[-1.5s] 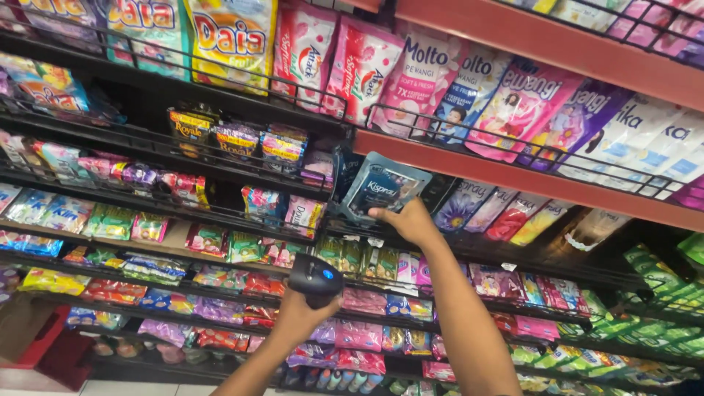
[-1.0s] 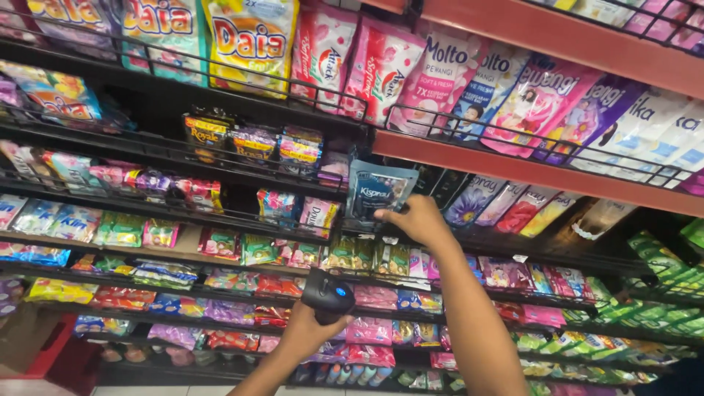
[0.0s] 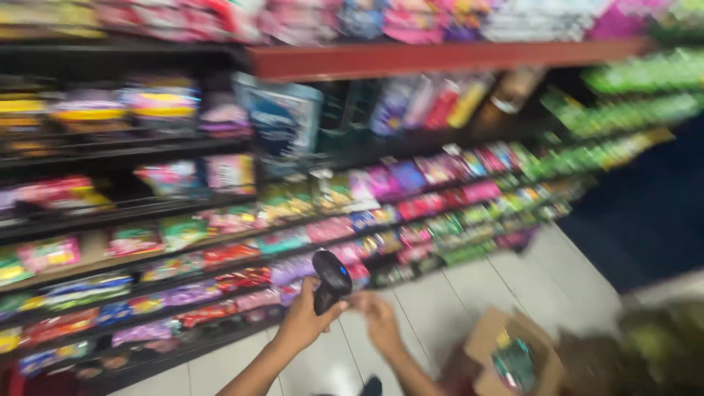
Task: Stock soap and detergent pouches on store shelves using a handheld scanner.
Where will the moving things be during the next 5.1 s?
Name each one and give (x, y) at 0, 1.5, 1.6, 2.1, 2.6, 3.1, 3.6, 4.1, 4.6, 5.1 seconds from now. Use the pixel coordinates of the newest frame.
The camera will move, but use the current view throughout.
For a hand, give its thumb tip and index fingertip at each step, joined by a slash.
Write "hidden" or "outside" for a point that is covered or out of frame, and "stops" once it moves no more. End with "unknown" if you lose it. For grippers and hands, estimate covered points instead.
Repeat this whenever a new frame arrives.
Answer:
black handheld barcode scanner: (331, 277) outside outside outside outside outside outside outside outside outside
dark teal refill pouch: (513, 362) (513, 362) (513, 362) (516, 359) (520, 354) (614, 363) outside (665, 383) (662, 379) outside
left hand: (346, 311)/(323, 290) (509, 367)/(506, 361) (507, 368)/(504, 356) (516, 372)/(503, 345) (525, 362)/(523, 354) outside/(636, 388) outside outside outside outside
right hand: (366, 298)/(357, 297) outside outside outside outside outside outside outside outside outside

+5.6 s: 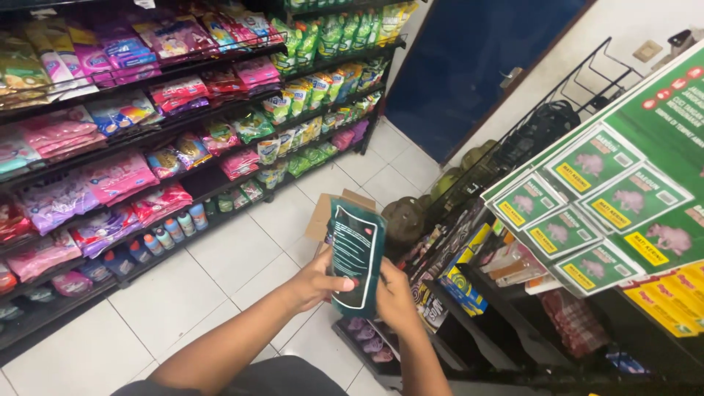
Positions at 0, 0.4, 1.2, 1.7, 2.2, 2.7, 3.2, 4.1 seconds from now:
black handheld barcode scanner: (358, 226) (326, 233) (138, 196) (25, 173) outside outside outside (37, 190)
dark teal refill pouch: (354, 256) (317, 279) (175, 298) (70, 106) outside outside outside outside
left hand: (350, 286)/(359, 246) (315, 302)/(338, 260) (169, 328)/(228, 298) (92, 197)/(83, 194) (45, 169)/(31, 165) (57, 175)/(45, 173) (68, 187)/(59, 183) (75, 227)/(49, 205)
right hand: (364, 274)/(360, 259) (339, 286)/(338, 258) (179, 269)/(144, 253) (102, 95)/(95, 87) outside outside outside (29, 21)/outside

